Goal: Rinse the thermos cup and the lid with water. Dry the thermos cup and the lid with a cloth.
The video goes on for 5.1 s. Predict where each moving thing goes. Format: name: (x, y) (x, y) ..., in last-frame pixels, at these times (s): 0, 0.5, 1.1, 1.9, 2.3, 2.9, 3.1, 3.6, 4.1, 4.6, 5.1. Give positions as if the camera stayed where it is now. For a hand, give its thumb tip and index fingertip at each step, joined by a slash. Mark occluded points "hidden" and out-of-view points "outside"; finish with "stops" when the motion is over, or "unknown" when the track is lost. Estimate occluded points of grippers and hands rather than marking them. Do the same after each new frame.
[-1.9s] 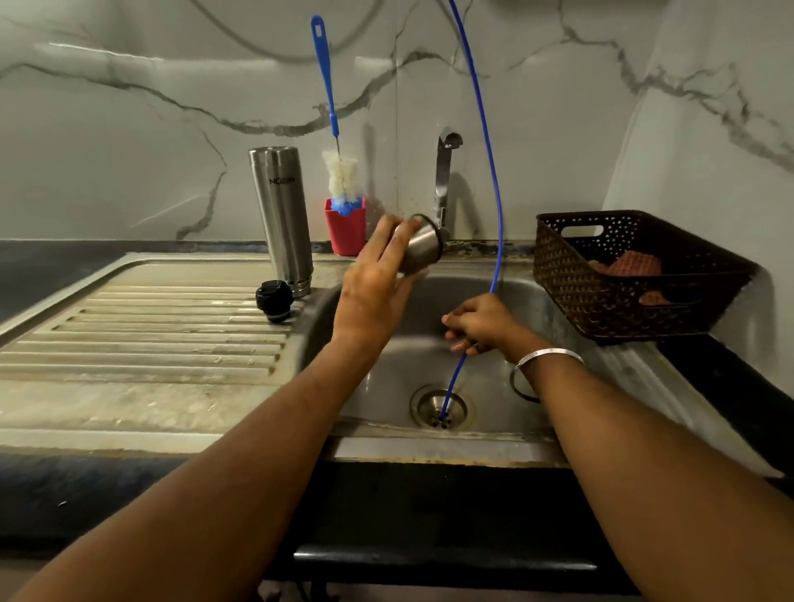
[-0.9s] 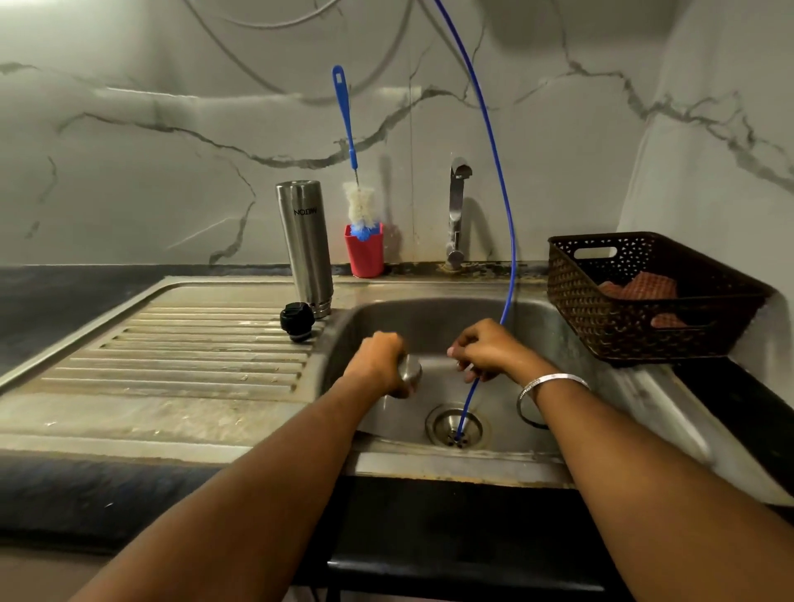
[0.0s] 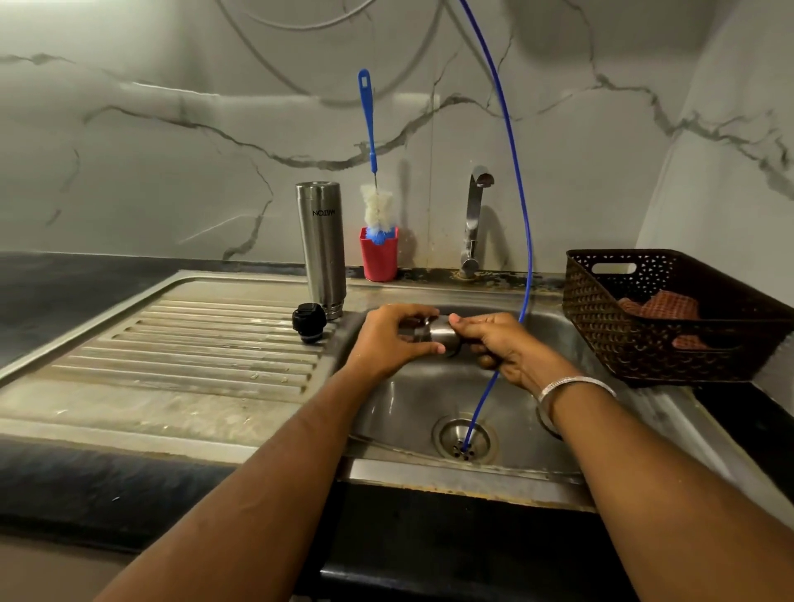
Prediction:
small steel thermos cup: (439, 335) (321, 348) (283, 353) stops
tall steel thermos bottle: (323, 249) (323, 249) (323, 249) (425, 274) (438, 320) (464, 321) (466, 330) (474, 331) (466, 329) (440, 315) (422, 321)
red checkered cloth: (666, 308) (666, 308) (666, 308) (666, 308) (666, 308) (666, 308) (666, 308) (654, 288) (643, 270) (542, 214) (477, 337)
left hand: (443, 351)/(433, 310) (325, 353)/(316, 313) (317, 291)/(288, 272) (442, 270)/(426, 224) (464, 323)/(436, 288) (464, 335)/(458, 300) (475, 319)/(481, 303) (484, 311)/(476, 298) (476, 307)/(465, 298) (445, 289)/(438, 289) (430, 292)/(420, 295)
right hand: (449, 322)/(447, 332) (429, 378)/(430, 384) (433, 389)/(430, 391) (418, 321)/(442, 263) (427, 346)/(438, 304) (461, 338)/(467, 303) (474, 342)/(473, 318) (621, 308)/(629, 312) (654, 259)/(649, 250) (563, 201)/(536, 197) (475, 318)/(463, 305)

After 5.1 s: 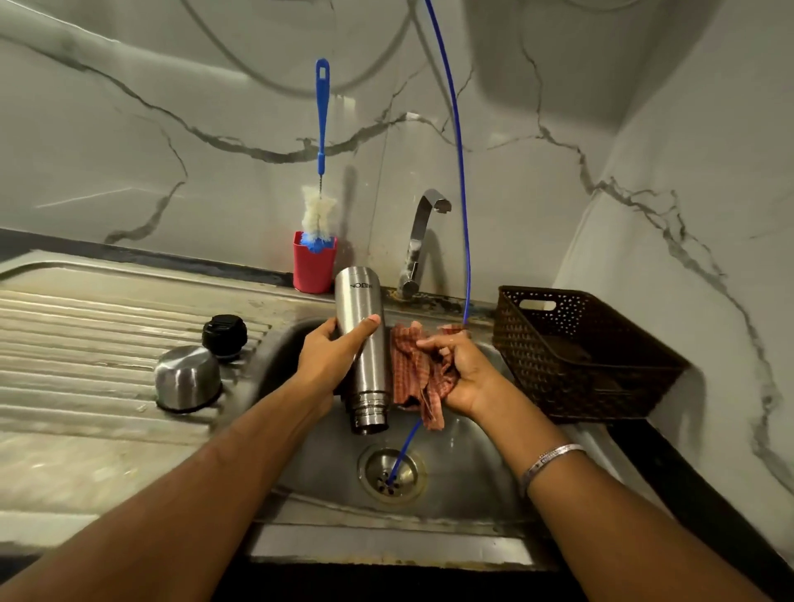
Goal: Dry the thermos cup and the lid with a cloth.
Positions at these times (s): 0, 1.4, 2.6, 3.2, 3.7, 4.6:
tall steel thermos bottle: (363, 348) (380, 385) (396, 376) (397, 379) (395, 374) (395, 369)
red checkered cloth: (423, 370) (383, 328) (429, 304) (438, 342) (440, 345) (440, 295)
left hand: (376, 317)/(362, 318) (381, 349)/(387, 370) (387, 325)/(411, 337) (428, 394)/(403, 341) (415, 392)/(406, 322) (422, 376)/(389, 326)
right hand: (419, 347)/(408, 333) (401, 323)/(384, 306) (399, 308)/(440, 277) (405, 319)/(414, 328) (414, 316)/(430, 338) (436, 287)/(439, 332)

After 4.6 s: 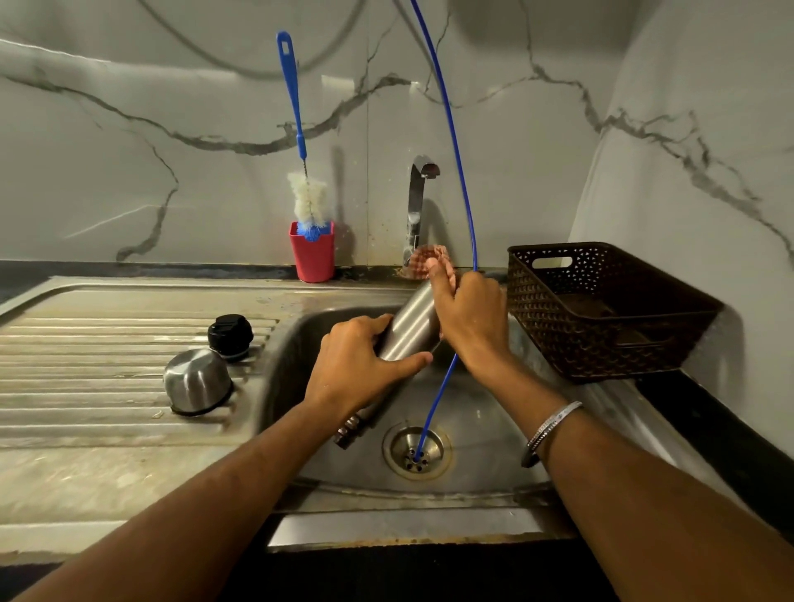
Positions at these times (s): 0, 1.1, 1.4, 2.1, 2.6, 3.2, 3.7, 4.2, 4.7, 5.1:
tall steel thermos bottle: (399, 348) (392, 329) (392, 334) (374, 312) (371, 323) (395, 359) (395, 331) (395, 326) (393, 306) (389, 317)
red checkered cloth: (433, 264) (412, 252) (398, 269) (369, 278) (388, 298) (423, 391) (459, 350) (457, 309) (465, 328) (453, 269)
left hand: (429, 351)/(391, 305) (367, 283)/(389, 307) (367, 305)/(384, 322) (352, 288)/(372, 306) (340, 291)/(361, 307) (311, 231)/(354, 248) (303, 275)/(319, 307) (307, 325)/(320, 343) (285, 274)/(308, 296) (329, 319)/(347, 346)
right hand: (434, 258)/(444, 304) (426, 250)/(440, 208) (401, 276)/(389, 259) (377, 290)/(374, 243) (371, 295)/(395, 267) (382, 353)/(373, 361) (426, 282)/(412, 323) (440, 270)/(441, 307) (454, 271)/(449, 302) (420, 268)/(439, 242)

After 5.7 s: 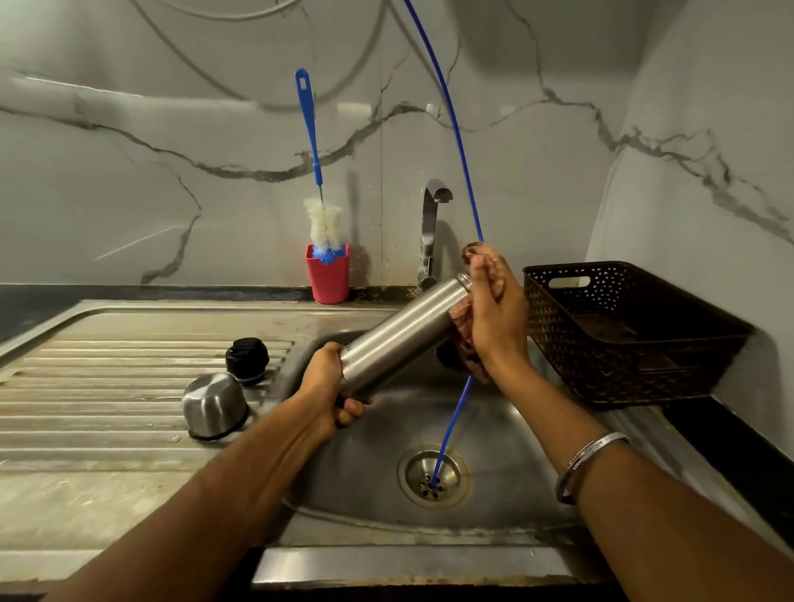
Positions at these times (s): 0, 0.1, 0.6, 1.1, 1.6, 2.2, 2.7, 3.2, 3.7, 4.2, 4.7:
tall steel thermos bottle: (408, 333) (412, 332) (396, 294) (419, 309) (440, 329) (412, 302) (431, 324) (409, 327) (410, 331) (431, 336) (404, 291)
red checkered cloth: (469, 310) (469, 333) (400, 322) (418, 317) (458, 298) (404, 350) (461, 301) (471, 305) (473, 301) (460, 294) (410, 351)
left hand: (344, 349)/(368, 375) (344, 355)/(369, 378) (354, 344)/(391, 352) (375, 366)/(413, 389) (382, 367)/(406, 389) (374, 351)/(394, 390) (356, 331)/(366, 344) (305, 315)/(324, 342) (321, 333)/(334, 357) (368, 369)/(387, 392) (369, 344)/(392, 372)
right hand: (478, 254)/(469, 255) (491, 262)/(469, 274) (364, 331)/(391, 271) (405, 292)/(407, 303) (446, 277)/(454, 279) (373, 348)/(379, 334) (444, 271)/(466, 291) (466, 258)/(470, 279) (474, 259)/(471, 298) (439, 276)/(470, 277) (371, 353)/(388, 337)

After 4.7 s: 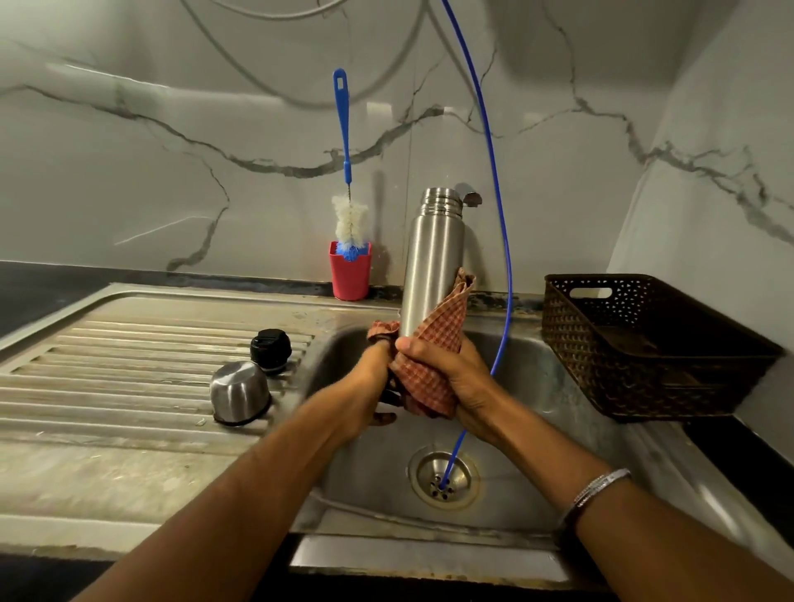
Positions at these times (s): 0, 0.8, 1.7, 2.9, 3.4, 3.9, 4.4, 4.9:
tall steel thermos bottle: (429, 292) (414, 317) (405, 300) (322, 233) (284, 269) stops
black thermos stopper lid: (270, 350) (270, 350) (270, 350) (270, 350) (270, 350) (270, 350) (274, 351) (372, 304)
red checkered cloth: (433, 351) (446, 416) (441, 352) (409, 396) (406, 404) (411, 390) (417, 389) (435, 380)
left hand: (391, 342)/(412, 372) (405, 327)/(401, 296) (418, 309)/(387, 282) (340, 255)/(242, 172) (300, 284)/(218, 190) (300, 287)/(219, 218) (284, 317)/(264, 311) (369, 325)/(366, 280)
right hand: (396, 351)/(410, 336) (453, 368)/(410, 360) (417, 384)/(451, 318) (401, 407)/(407, 386) (400, 419)/(407, 402) (407, 398)/(415, 352) (412, 397)/(418, 358) (429, 371)/(436, 349)

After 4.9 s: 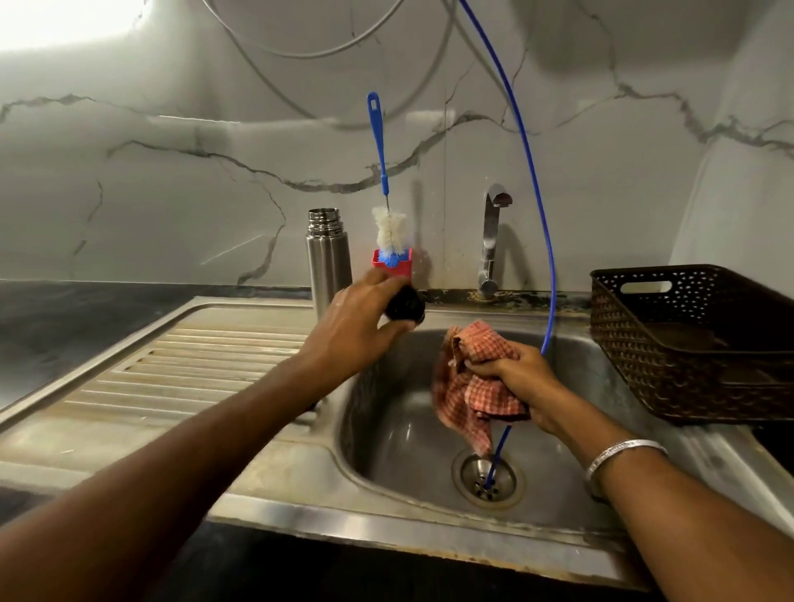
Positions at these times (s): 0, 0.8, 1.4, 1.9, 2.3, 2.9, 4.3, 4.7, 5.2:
black thermos stopper lid: (404, 305) (441, 348) (449, 343) (444, 327) (439, 353) (427, 358) (426, 373) (414, 354) (455, 360)
red checkered cloth: (474, 379) (484, 355) (501, 339) (472, 343) (462, 363) (458, 365) (441, 377) (477, 355) (513, 382)
left hand: (405, 325)/(401, 284) (448, 349)/(452, 341) (447, 342)/(452, 335) (445, 329)/(454, 316) (435, 318)/(449, 346) (417, 331)/(428, 370) (419, 345)/(425, 373) (411, 313)/(410, 347) (449, 383)/(457, 361)
right hand: (467, 370)/(475, 349) (475, 364)/(470, 340) (489, 324)/(498, 302) (463, 326)/(466, 302) (440, 356)/(448, 325) (448, 375)/(451, 327) (444, 390)/(443, 361) (463, 363)/(480, 326) (490, 363)/(516, 339)

